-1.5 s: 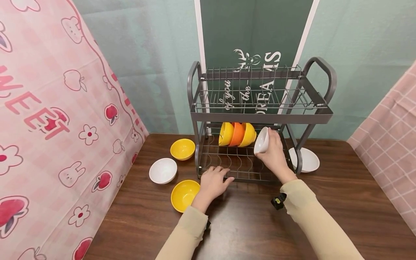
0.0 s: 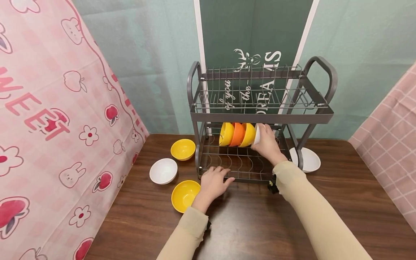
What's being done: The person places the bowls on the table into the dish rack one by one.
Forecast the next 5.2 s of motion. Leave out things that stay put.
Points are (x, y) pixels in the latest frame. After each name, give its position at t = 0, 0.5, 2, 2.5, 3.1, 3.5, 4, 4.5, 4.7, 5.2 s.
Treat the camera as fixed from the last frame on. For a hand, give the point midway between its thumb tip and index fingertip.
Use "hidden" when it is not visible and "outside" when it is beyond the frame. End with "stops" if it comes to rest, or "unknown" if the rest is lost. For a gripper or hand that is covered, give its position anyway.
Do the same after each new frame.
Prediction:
right hand: (261, 135) (259, 134) (259, 134) (259, 134) (262, 136) (264, 136) (272, 136) (293, 146) (306, 150) (319, 157)

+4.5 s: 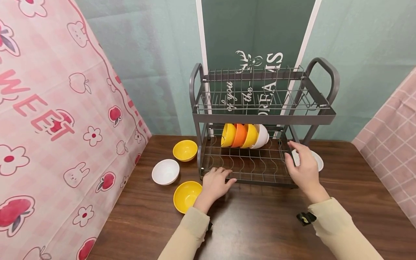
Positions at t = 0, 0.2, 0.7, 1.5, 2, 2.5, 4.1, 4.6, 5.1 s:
white bowl: (313, 160) (313, 160) (313, 160) (309, 159) (310, 160) (311, 162) (322, 168) (324, 168) (324, 170)
right hand: (295, 147) (308, 151) (321, 158) (305, 168) (303, 165) (303, 172) (317, 180) stops

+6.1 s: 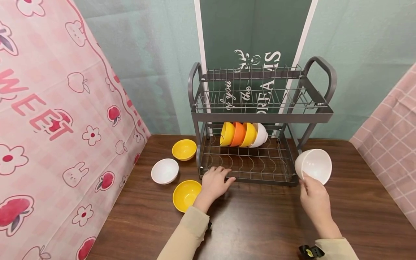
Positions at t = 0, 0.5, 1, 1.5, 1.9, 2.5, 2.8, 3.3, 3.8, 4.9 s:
white bowl: (314, 167) (309, 167) (282, 166) (255, 174) (252, 176) (244, 171) (244, 171) (240, 170) (238, 167) (241, 158)
left hand: (237, 175) (237, 175) (242, 176) (247, 175) (244, 176) (235, 174) (235, 174) (235, 175) (233, 174) (230, 180)
right hand: (308, 181) (303, 180) (278, 181) (252, 191) (249, 192) (260, 181) (260, 180) (252, 179) (247, 173) (247, 162)

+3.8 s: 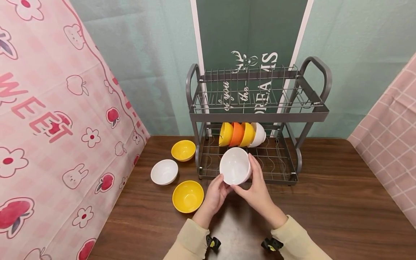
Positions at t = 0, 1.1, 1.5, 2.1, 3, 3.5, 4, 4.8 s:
white bowl: (236, 167) (239, 157) (236, 158) (229, 155) (224, 156) (224, 156) stops
left hand: (231, 174) (229, 180) (229, 180) (227, 181) stops
right hand: (245, 173) (245, 161) (240, 160) (231, 156) (227, 157) (227, 156) (235, 157) (254, 174)

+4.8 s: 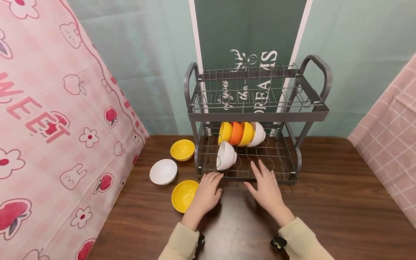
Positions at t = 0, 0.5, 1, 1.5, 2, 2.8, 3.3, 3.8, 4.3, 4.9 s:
yellow bowl: (185, 196) (185, 196) (187, 195) (186, 195) (184, 193) (188, 189) (192, 187) (203, 182) (218, 183) (229, 186)
left hand: (226, 184) (211, 192) (205, 203) (203, 211) (199, 206) (203, 203) (208, 200) (218, 200) (232, 201) (240, 208)

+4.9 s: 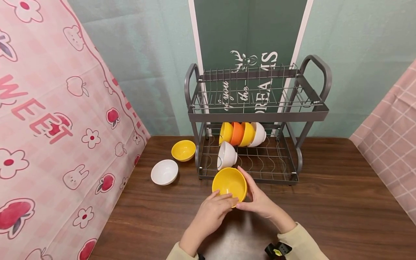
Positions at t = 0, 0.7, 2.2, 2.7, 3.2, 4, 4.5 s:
yellow bowl: (229, 186) (232, 180) (252, 163) (248, 162) (245, 158) (239, 155) (237, 155)
left hand: (240, 208) (239, 200) (222, 180) stops
right hand: (242, 187) (243, 182) (258, 164) (253, 162) (249, 159) (240, 156) (238, 156)

